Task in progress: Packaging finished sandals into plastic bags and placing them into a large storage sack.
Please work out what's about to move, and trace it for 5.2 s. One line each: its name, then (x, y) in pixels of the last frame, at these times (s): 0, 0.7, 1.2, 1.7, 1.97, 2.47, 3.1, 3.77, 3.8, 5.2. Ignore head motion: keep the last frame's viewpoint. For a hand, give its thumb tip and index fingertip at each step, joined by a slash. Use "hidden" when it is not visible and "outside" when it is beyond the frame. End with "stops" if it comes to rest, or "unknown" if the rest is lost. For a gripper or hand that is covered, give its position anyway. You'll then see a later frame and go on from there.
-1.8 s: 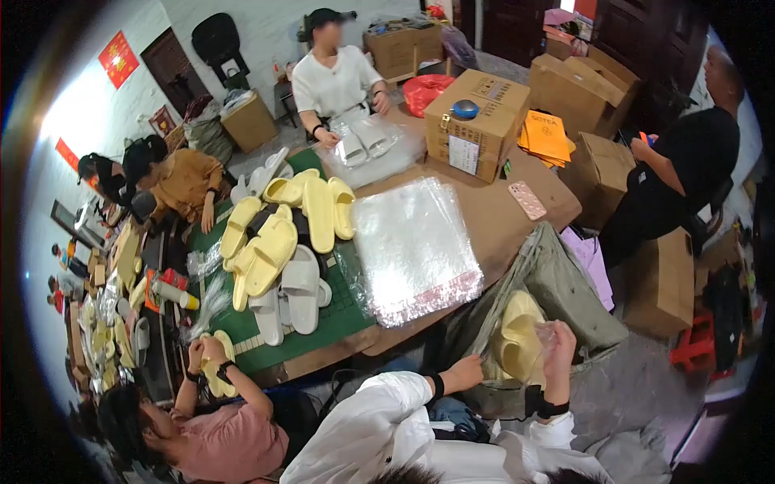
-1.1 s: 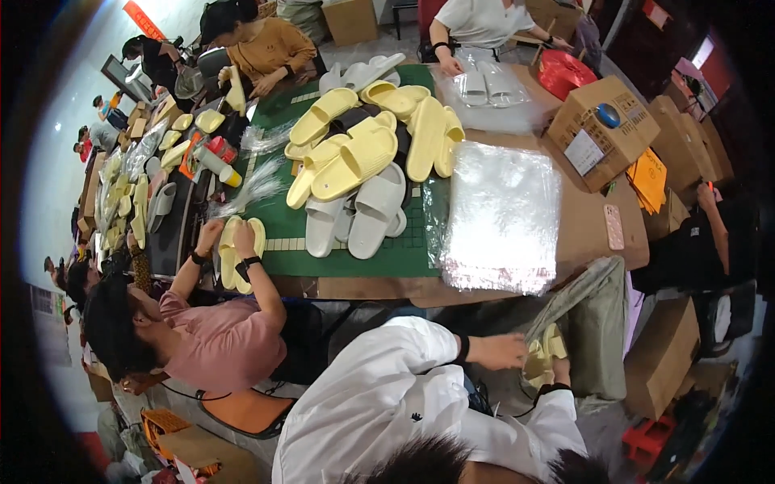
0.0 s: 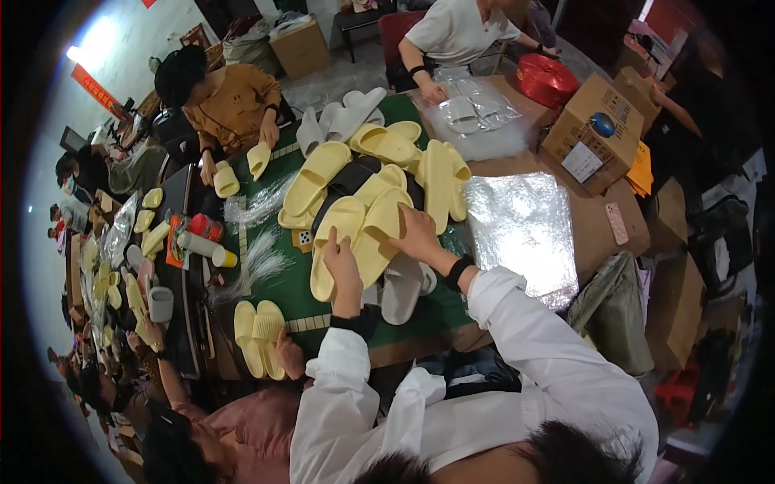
pair of yellow sandals: (360, 240) (529, 273) (535, 234) (527, 230) (536, 257) (553, 282) (551, 297) (548, 279) (547, 277) (599, 237)
clear plastic bag: hidden hidden hidden hidden hidden (514, 247) (511, 246) (533, 265) (532, 265) (598, 244)
left hand: (347, 240)/(335, 229) (538, 282)/(520, 250) (522, 295)/(519, 283) (500, 306)/(509, 290) (505, 311)/(509, 290) (513, 297)/(514, 280) (514, 281)/(516, 264) (531, 297)/(542, 276) (532, 299)/(545, 279) (475, 252)/(447, 241)
right hand: (391, 242)/(404, 204) (550, 266)/(555, 245) (537, 253)/(536, 246) (523, 234)/(525, 229) (528, 255)/(529, 251) (562, 280)/(556, 275) (552, 304)/(547, 293) (543, 297)/(545, 292) (544, 294)/(546, 289) (629, 265)/(626, 260)

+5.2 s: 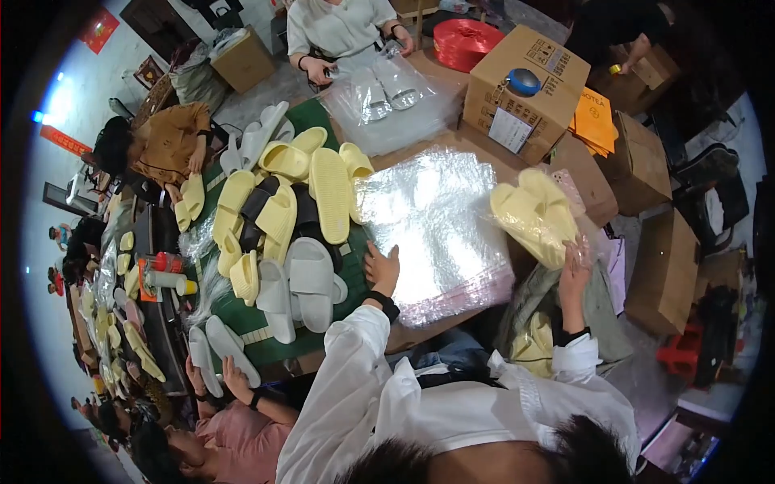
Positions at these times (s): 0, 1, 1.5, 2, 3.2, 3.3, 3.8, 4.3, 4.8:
pair of yellow sandals: (239, 269) (239, 269) (239, 269) (239, 269) (278, 186) (342, 187) (419, 257) (418, 259) (418, 250)
stack of clear plastic bags: (436, 236) (443, 234) (439, 240) (414, 249) (409, 240) stops
left hand: (397, 249)/(368, 241) (422, 264)/(394, 259) (413, 268)/(396, 263) (382, 263)/(352, 239) (290, 200)/(280, 193) (345, 192)/(332, 186) (407, 275)/(410, 260) (411, 326)/(413, 321) (416, 337)/(415, 333)
right hand: (573, 249)/(570, 242) (482, 242)/(484, 228) (483, 242)/(498, 224) (434, 277)/(427, 253) (387, 290)/(404, 249) (381, 276)/(406, 230) (451, 253)/(459, 233) (430, 280)/(424, 272) (414, 264)/(417, 258)

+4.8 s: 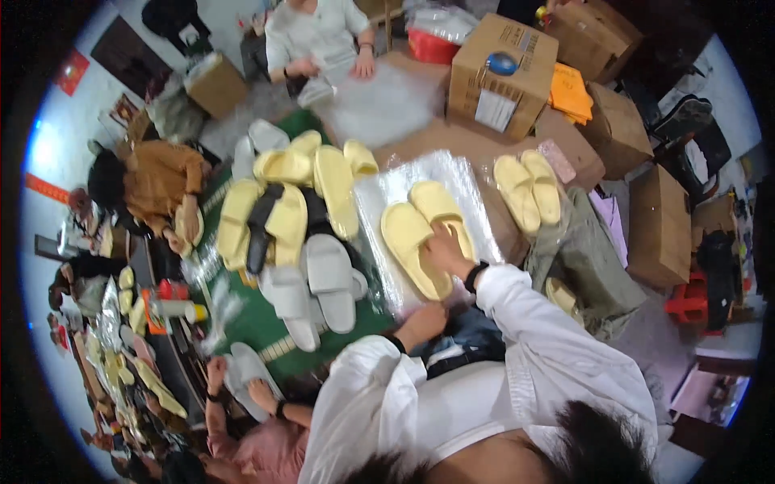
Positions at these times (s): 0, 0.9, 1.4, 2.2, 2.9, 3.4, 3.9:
pair of yellow sandals: (426, 236) (480, 279) (465, 276) (464, 236) (447, 207) (430, 224) (436, 204)
clear plastic bag: hidden (423, 229) (421, 224) (436, 236) (442, 219) (435, 238) (437, 215)
left hand: (439, 321)/(437, 318) (419, 278)/(417, 271) (400, 257)/(401, 242) (463, 272)/(467, 259) (432, 274)/(434, 244) (434, 268)/(408, 250) (446, 255)/(439, 225)
right hand: (425, 250)/(426, 245) (491, 276)/(484, 272) (479, 269)/(469, 260) (468, 252)/(467, 230) (451, 211)/(454, 200) (460, 269)/(456, 259) (485, 223)/(453, 228)

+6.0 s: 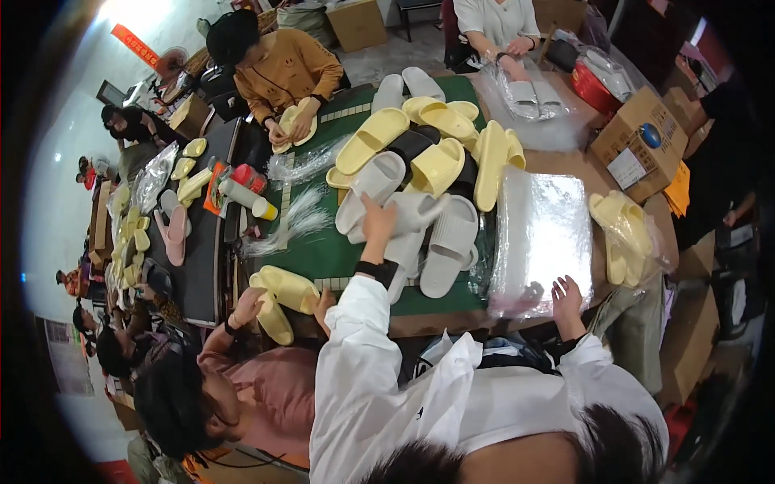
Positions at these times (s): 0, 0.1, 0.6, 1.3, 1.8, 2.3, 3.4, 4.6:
pair of grey sandals: (387, 203) (379, 213) (394, 204) (561, 247) (548, 253) (551, 254) (558, 315) (558, 313)
left hand: (395, 200)/(362, 190) (387, 207)/(347, 200) (399, 190)/(396, 184) (555, 255)/(552, 251) (510, 295)/(509, 282) (506, 313)/(517, 302) (514, 278)/(515, 276) (529, 262)/(531, 237)
right hand: (571, 278)/(568, 275) (564, 279)/(561, 276) (560, 283)/(558, 279) (582, 268)/(597, 248) (549, 268)/(555, 255) (551, 263)/(553, 254) (576, 318)/(570, 308) (581, 320)/(575, 310)

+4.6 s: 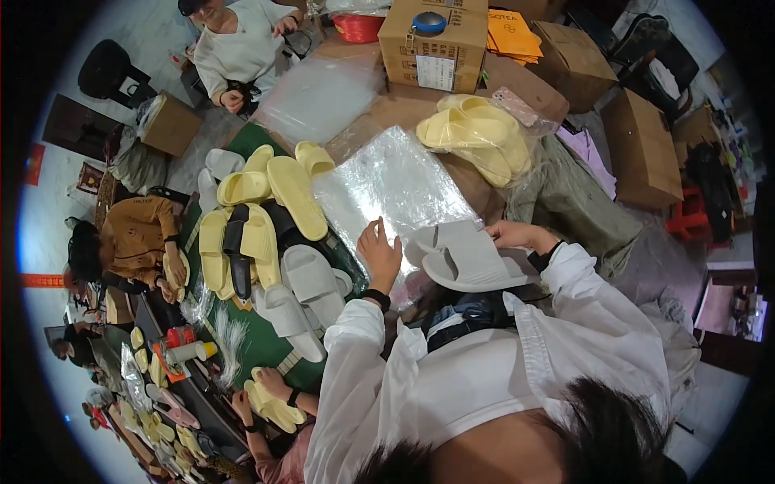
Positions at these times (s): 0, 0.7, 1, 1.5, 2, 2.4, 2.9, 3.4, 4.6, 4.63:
pair of grey sandals: (466, 257) (468, 235) (470, 230) (464, 242) (477, 235) (472, 221) (437, 216) (392, 178) (624, 272) (620, 271)
clear plastic bag: (394, 208) (384, 208) (381, 204) (388, 199) (394, 206) (395, 202) (413, 204) (396, 188) (621, 273) (617, 272)
large green storage sack: (572, 212) (572, 212) (572, 212) (572, 212) (572, 212) (572, 212) (572, 212) (572, 212) (557, 231) (554, 231)
left hand: (399, 240)/(381, 219) (413, 233)/(408, 227) (391, 222)/(390, 220) (397, 223)/(394, 220) (424, 227)/(420, 226) (431, 231)/(427, 223) (432, 240)/(431, 230) (442, 270)/(446, 260) (516, 273)/(508, 258) (517, 280)/(511, 266)
right hand: (488, 252)/(476, 247) (472, 243)/(471, 240) (477, 239)/(477, 237) (475, 262)/(472, 255) (480, 243)/(478, 238) (476, 243)/(473, 234) (452, 245)/(445, 230) (403, 211)/(404, 199) (598, 269)/(601, 258) (594, 267)/(597, 256)

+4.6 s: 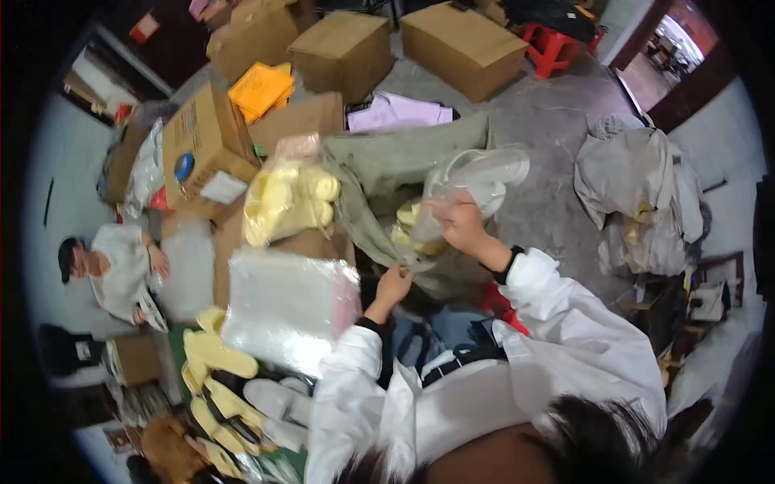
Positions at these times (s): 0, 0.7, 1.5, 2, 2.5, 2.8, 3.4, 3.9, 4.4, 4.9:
pair of grey sandals: (482, 181) (433, 210) (423, 214) stops
clear plastic bag: (467, 194) (441, 207) (426, 215) stops
large green storage sack: (409, 203) (427, 194) (415, 202) (404, 185) (428, 187) (414, 186) (415, 207) (407, 223) (481, 208) (403, 217)
red plastic stool: (503, 307) (503, 307) (503, 307) (503, 307) (503, 307) (503, 307) (503, 307) (557, 301) (618, 281) (618, 255)
left hand: (413, 272)/(402, 265) (270, 477)/(255, 471) (353, 331)/(360, 325) (393, 264)/(365, 256) (404, 270)/(376, 253) (403, 262)/(373, 257) (383, 269)/(390, 274) (362, 246)/(358, 252) (487, 178)/(475, 187) (380, 269)/(374, 272)
right hand: (442, 212)/(431, 203) (463, 197)/(461, 200) (444, 251)/(454, 239) (423, 271)/(442, 254) (429, 271)/(445, 258) (426, 269)/(437, 256) (525, 247)/(527, 251) (542, 321)/(522, 332) (603, 303)/(594, 302) (547, 200)/(537, 207)

